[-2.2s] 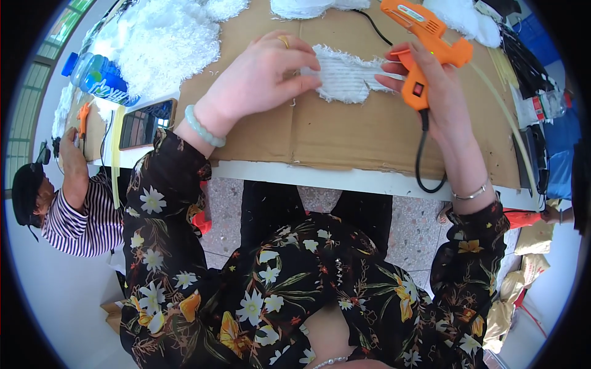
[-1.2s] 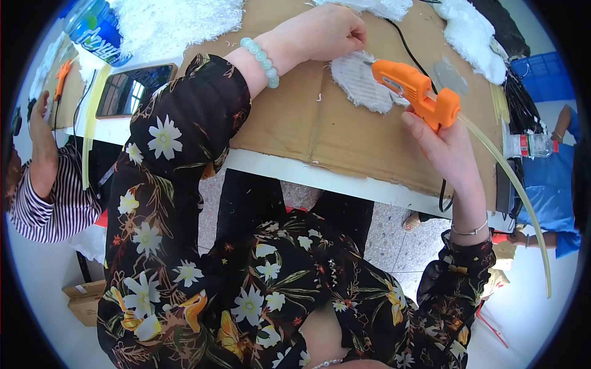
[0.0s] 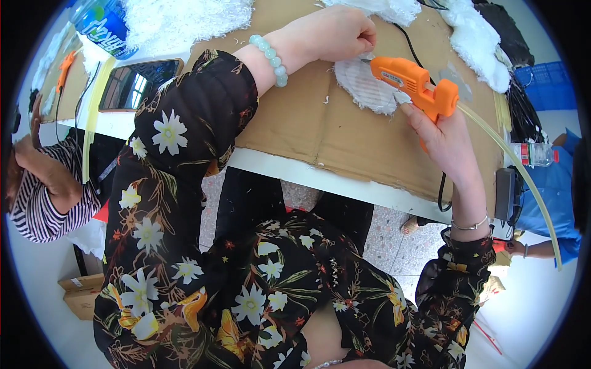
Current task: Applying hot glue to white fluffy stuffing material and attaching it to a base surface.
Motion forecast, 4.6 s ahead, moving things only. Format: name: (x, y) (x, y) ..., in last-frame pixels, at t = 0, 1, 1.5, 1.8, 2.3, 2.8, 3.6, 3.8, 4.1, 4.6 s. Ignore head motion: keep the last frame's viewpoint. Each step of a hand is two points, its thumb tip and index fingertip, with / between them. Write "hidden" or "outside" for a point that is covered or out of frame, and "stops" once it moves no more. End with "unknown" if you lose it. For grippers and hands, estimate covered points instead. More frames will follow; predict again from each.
orange hot glue gun: (417, 87) (469, 92) (454, 78) (454, 78) (463, 78) (418, 83) (409, 79) (408, 80) (408, 82) (412, 88)
left hand: (363, 44)/(363, 45) (357, 47)/(367, 45) (354, 64)/(369, 68) (355, 60)/(375, 64) (322, 40)/(330, 35) (340, 50)/(336, 48) (339, 47)/(337, 49) stops
right hand: (408, 109)/(417, 111) (465, 105)/(448, 115) (454, 78)/(435, 85) (452, 77)/(432, 82) (460, 83)/(436, 86) (402, 104)/(404, 99) (397, 99)/(401, 100) (397, 100)/(401, 102) (396, 104)/(401, 103) (402, 111)/(406, 107)

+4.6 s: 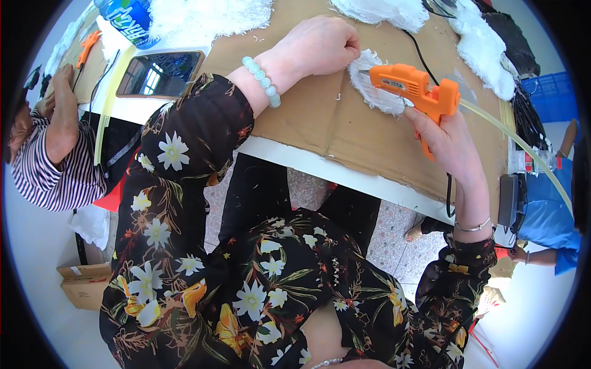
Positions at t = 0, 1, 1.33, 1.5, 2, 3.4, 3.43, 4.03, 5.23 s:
orange hot glue gun: (418, 90) (420, 82) (441, 80) (452, 74) (447, 74) (445, 75) (446, 75) (454, 98) (415, 82)
left hand: (346, 50)/(347, 51) (353, 50)/(349, 51) (349, 46)/(344, 45) (334, 39)/(331, 38) (354, 59)/(354, 52) (328, 56)/(356, 58) (329, 54)/(357, 56) (338, 47)/(345, 43) (340, 55)/(350, 46)
right hand: (408, 112)/(412, 109) (409, 102)/(414, 99) (431, 93)/(425, 104) (445, 75)/(428, 87) (445, 72)/(421, 75) (444, 70)/(419, 70) (445, 70)/(420, 69) (447, 111)/(429, 106) (402, 95)/(400, 104)

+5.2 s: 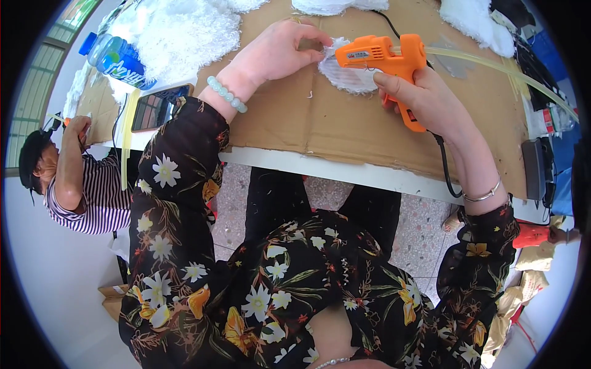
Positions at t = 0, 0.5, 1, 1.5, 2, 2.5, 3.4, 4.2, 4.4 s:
orange hot glue gun: (390, 60) (390, 61) (392, 63) (394, 66) (400, 72) (404, 74) (402, 78) (401, 73) (397, 70)
left hand: (316, 55)/(324, 44) (328, 52)/(331, 43) (323, 46)/(332, 41) (313, 55)/(334, 45) (326, 58)/(333, 44) (336, 54)/(332, 42) (337, 48)/(331, 43) (307, 80)/(314, 71) (310, 84)/(320, 74)
right hand: (376, 77)/(384, 87) (379, 77)/(385, 87) (381, 80)/(388, 89) (386, 83)/(395, 93) (390, 92)/(403, 101) (396, 94)/(405, 104) (394, 99)/(403, 104) (389, 92)/(403, 106) (385, 89)/(400, 104)

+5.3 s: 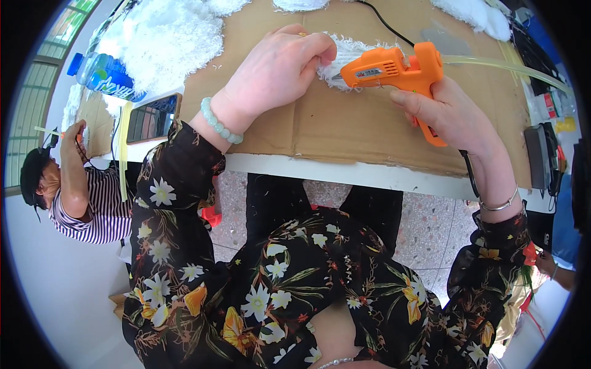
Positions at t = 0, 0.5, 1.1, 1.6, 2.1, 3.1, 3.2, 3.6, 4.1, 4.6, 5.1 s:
orange hot glue gun: (400, 74) (439, 51) (502, 60) (485, 52) (484, 52) (471, 45) (459, 39) (460, 61) (450, 60) (433, 64) (415, 66)
white fluffy wing-shaped fabric piece: (354, 63) (348, 62) (364, 62) (372, 62) (378, 63) (359, 57) (359, 57) (359, 57) (359, 57) (359, 57) (362, 62)
left hand: (313, 55)/(326, 56) (309, 55)/(322, 52) (326, 56)/(335, 53) (346, 75)/(352, 61) (359, 69)/(361, 59) (345, 14)/(351, 10) (319, 1)/outside (318, 36)/(315, 17) (322, 23)/(327, 14) (321, 41)/(344, 36) (317, 48)/(339, 41)
right hand: (395, 95)/(401, 95) (447, 78)/(437, 78) (505, 69)/(490, 78) (490, 61)/(477, 69) (491, 64)/(478, 72) (482, 57)/(467, 54) (474, 50)/(455, 49) (468, 76)/(443, 78) (455, 86)/(431, 74) (437, 86)/(427, 73) (418, 93)/(410, 73)

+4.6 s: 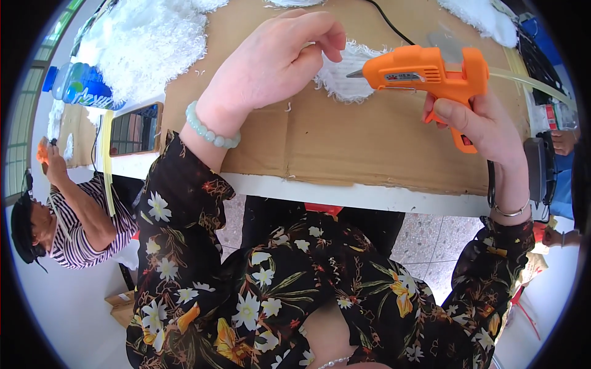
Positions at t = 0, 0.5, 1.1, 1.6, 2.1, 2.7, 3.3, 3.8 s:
orange hot glue gun: (434, 77) (413, 78) (408, 78) (411, 82) (412, 81) (423, 86) (422, 86) (451, 72)
left hand: (308, 48)/(334, 41) (304, 55)/(329, 46) (305, 63)/(325, 52) (307, 63)/(326, 52) (322, 91)/(326, 63) (326, 89)/(332, 61) (342, 97)/(349, 63) (335, 84)/(342, 54)
right hand: (437, 105)/(426, 86) (415, 110)/(406, 84) (411, 107)/(405, 83) (416, 111)/(411, 87) (418, 109)/(414, 85) (429, 116)/(426, 91) (426, 116)/(422, 91) (449, 101)/(445, 92)

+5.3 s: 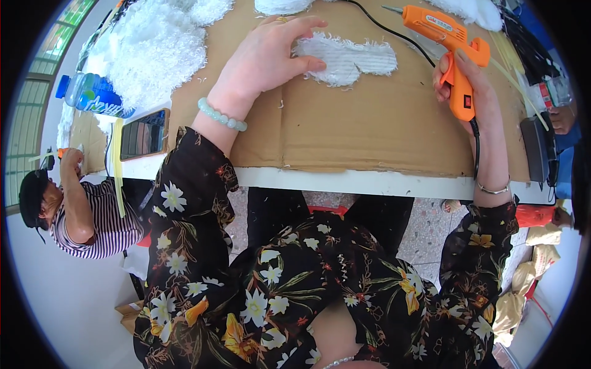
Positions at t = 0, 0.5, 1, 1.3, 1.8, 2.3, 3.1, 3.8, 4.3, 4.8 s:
orange hot glue gun: (451, 44) (435, 55) (417, 65) (413, 69) (419, 70) (426, 72) (435, 58) (429, 73) (430, 63) (424, 77)
white fluffy wing-shaped fabric piece: (344, 59) (350, 59) (348, 62) (349, 63) (351, 60) (359, 61) (351, 55) (363, 61) stops
left hand: (319, 61)/(322, 26) (336, 78)/(336, 46) (334, 83)/(336, 54) (333, 82)/(336, 54) (338, 84)/(336, 71) (341, 81)/(338, 75) (334, 72)/(326, 72) (341, 81)/(342, 73) (338, 78)/(336, 73) (344, 75)/(332, 80)
right hand: (459, 49)/(446, 66) (440, 67)/(429, 71) (419, 91)/(413, 68) (416, 97)/(411, 71) (426, 98)/(419, 72) (428, 99)/(424, 75) (436, 90)/(430, 66) (432, 103)/(427, 79) (432, 89)/(430, 66) (428, 107)/(424, 84)

